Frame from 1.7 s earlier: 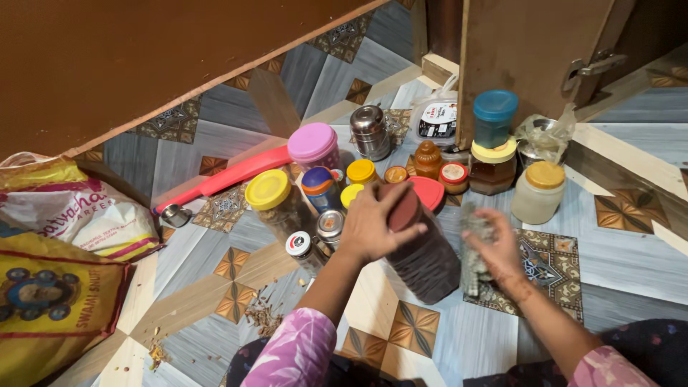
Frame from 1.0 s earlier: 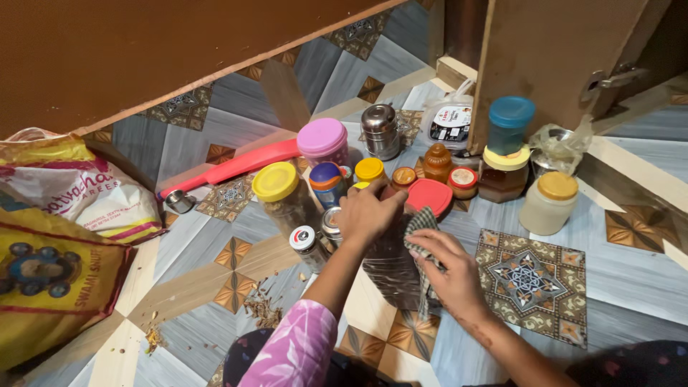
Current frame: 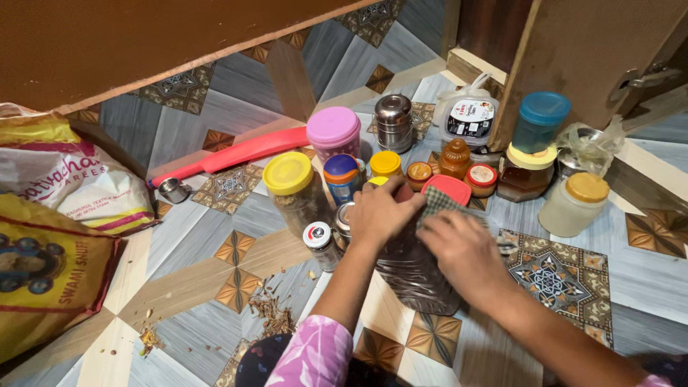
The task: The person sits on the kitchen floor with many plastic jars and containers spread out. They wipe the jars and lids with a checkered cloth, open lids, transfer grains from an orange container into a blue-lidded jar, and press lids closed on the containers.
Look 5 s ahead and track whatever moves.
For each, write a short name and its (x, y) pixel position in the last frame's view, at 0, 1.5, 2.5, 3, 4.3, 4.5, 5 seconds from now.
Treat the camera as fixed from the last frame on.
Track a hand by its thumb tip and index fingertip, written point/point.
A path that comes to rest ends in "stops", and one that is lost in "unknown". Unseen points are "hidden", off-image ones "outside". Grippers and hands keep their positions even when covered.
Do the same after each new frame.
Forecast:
large ribbed clear jar with maroon lid: (415, 260) (408, 248) (401, 245) (393, 239) (408, 231) (412, 232) (436, 238)
checkered cloth: (443, 210) (443, 241) (468, 255) (463, 292) (460, 289) (473, 260) (492, 288)
left hand: (424, 200)/(401, 181) (412, 191)/(396, 170) (382, 184)/(376, 178) (360, 179)/(358, 179) (364, 180)/(362, 178) (373, 183)/(368, 177) (421, 201)/(419, 176)
right hand: (440, 244)/(424, 228) (448, 273)/(432, 263) (461, 272)/(455, 266) (453, 284)/(453, 275) (476, 264)/(476, 251) (471, 241)/(467, 226) (474, 253)/(463, 245)

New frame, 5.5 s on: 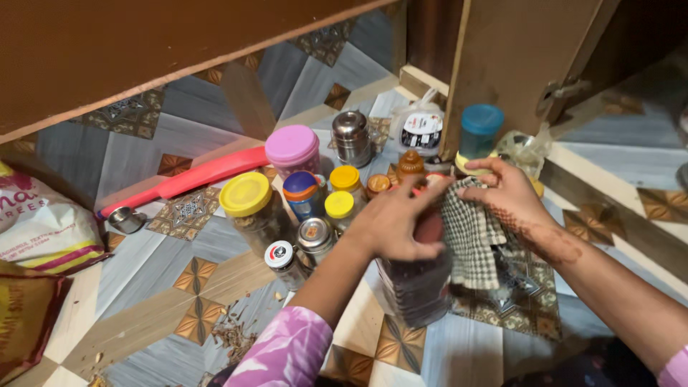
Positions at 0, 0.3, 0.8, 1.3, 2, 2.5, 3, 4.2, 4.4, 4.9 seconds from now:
large ribbed clear jar with maroon lid: (417, 271) (407, 272) (398, 278) (399, 266) (395, 270) (397, 273) (394, 271) (415, 260) (402, 260) (419, 256)
checkered cloth: (471, 231) (458, 228) (418, 218) (445, 225) (415, 213) (419, 230) (439, 276) (453, 236) (434, 247) (456, 225)
left hand: (437, 252)/(447, 177) (420, 269)/(392, 188) (404, 278)/(398, 196) (403, 265)/(386, 187) (398, 268)/(376, 194) (407, 263)/(367, 194) (402, 267)/(380, 206) (402, 217)/(380, 205) (395, 203)/(384, 199) (412, 217)/(377, 215)
right hand: (463, 192)/(462, 167) (445, 196)/(445, 177) (398, 221)/(387, 207) (440, 229)/(426, 217) (428, 242)/(411, 230) (377, 205)/(375, 192) (427, 231)/(430, 212) (431, 202)/(423, 188) (424, 225)/(429, 203) (437, 205)/(424, 187)

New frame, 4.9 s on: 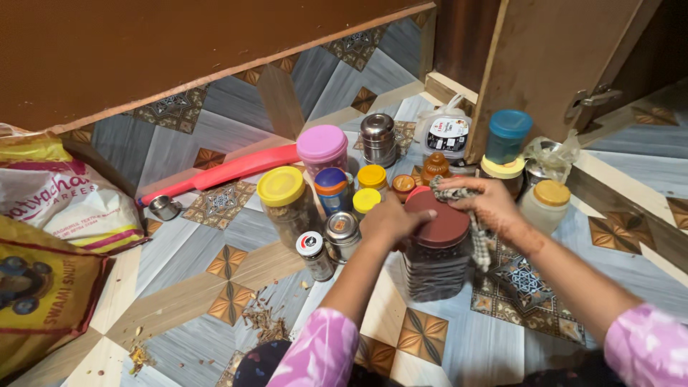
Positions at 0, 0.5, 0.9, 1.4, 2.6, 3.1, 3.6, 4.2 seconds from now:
large ribbed clear jar with maroon lid: (436, 252) (422, 260) (423, 252) (424, 256) (430, 257) (566, 237) outside outside
checkered cloth: (473, 224) (458, 220) (412, 194) (324, 203) (328, 224) stops
left hand: (431, 214)/(397, 211) (419, 198)/(412, 201) (396, 203)/(398, 206) (289, 204)/(288, 206) (400, 245)/(389, 203) (460, 190)/(450, 172) (570, 111)/(566, 108) (589, 133)/(586, 131)
right hand: (455, 204)/(443, 186) (441, 252)/(415, 235) (425, 198)/(403, 187) (349, 215)/(322, 209) (412, 254)/(421, 188) (550, 220)/(559, 159) outside outside

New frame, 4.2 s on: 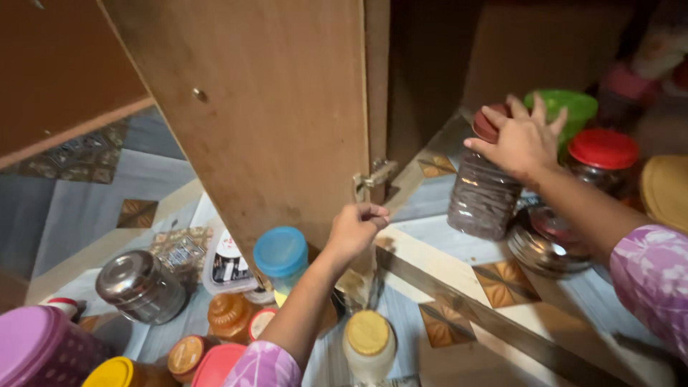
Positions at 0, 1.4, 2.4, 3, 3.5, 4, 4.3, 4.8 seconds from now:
left hand: (385, 218)/(384, 212) (313, 304)/(310, 285) outside outside outside outside outside/(15, 354) outside/(53, 386)
right hand: (468, 147)/(485, 111) (378, 290)/(368, 261) outside outside outside (164, 355)/(143, 343) (160, 361)/(177, 343) outside/(192, 364)

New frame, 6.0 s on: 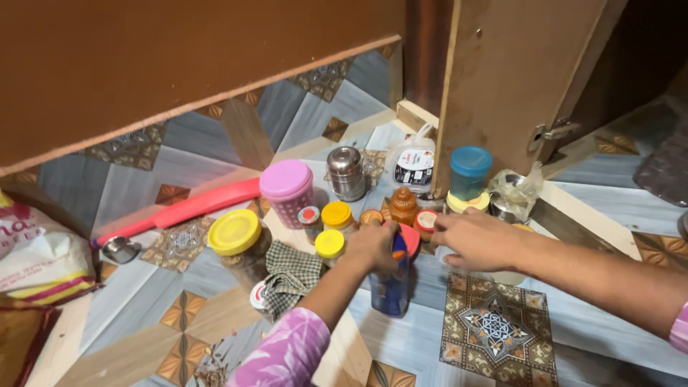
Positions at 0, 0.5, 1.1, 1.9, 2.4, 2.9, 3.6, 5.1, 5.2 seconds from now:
blue-labelled jar of grains: (390, 282) (404, 280) (408, 286) (412, 293) (407, 295) (412, 296) (416, 292) (403, 283) (412, 289)
orange and blue lid: (396, 245) (414, 245) (419, 246) (429, 263) (426, 268) (431, 276) (468, 266) (453, 307) (454, 307)
left hand: (401, 274)/(395, 230) (428, 286)/(401, 245) (434, 270)/(414, 241) (438, 302)/(431, 250) (429, 306)/(433, 252) (435, 311)/(432, 255) (421, 322)/(419, 263) (418, 317)/(428, 263) (421, 314)/(428, 261)
right hand: (450, 265)/(437, 247) (420, 266)/(417, 226) (408, 242)/(415, 236) (420, 281)/(424, 249) (444, 299)/(414, 273) (437, 299)/(422, 255) (461, 292)/(455, 242) (452, 333)/(447, 283) (453, 334)/(448, 283)

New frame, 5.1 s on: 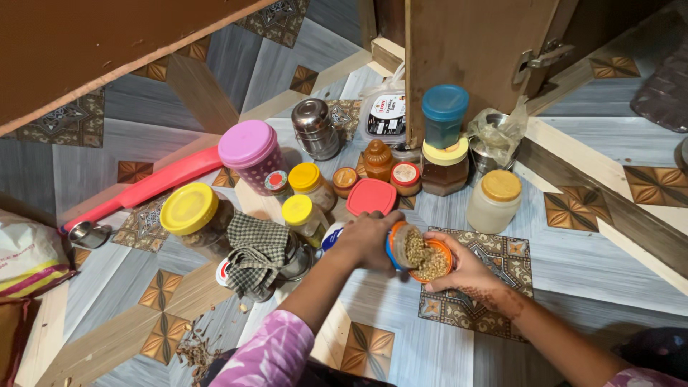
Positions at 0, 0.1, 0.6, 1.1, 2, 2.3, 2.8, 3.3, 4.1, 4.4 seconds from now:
blue-labelled jar of grains: (376, 243) (386, 248) (370, 253) (377, 256) (395, 281) stops
orange and blue lid: (431, 261) (432, 261) (430, 269) (437, 275) (427, 285) stops
left hand: (391, 278)/(400, 220) (392, 275)/(399, 218) (376, 271)/(365, 216) (370, 275)/(368, 220) (365, 269)/(385, 242) (364, 248)/(377, 240) (365, 254)/(378, 240) (359, 245)/(362, 236) stops
right hand: (428, 289)/(424, 238) (429, 290)/(424, 238) (427, 295)/(424, 246) (445, 263)/(444, 224) (422, 260)/(384, 268) (412, 244)/(395, 249) (386, 262)/(374, 259) (405, 260)/(362, 263) (366, 278)/(378, 271) (368, 275)/(388, 275)

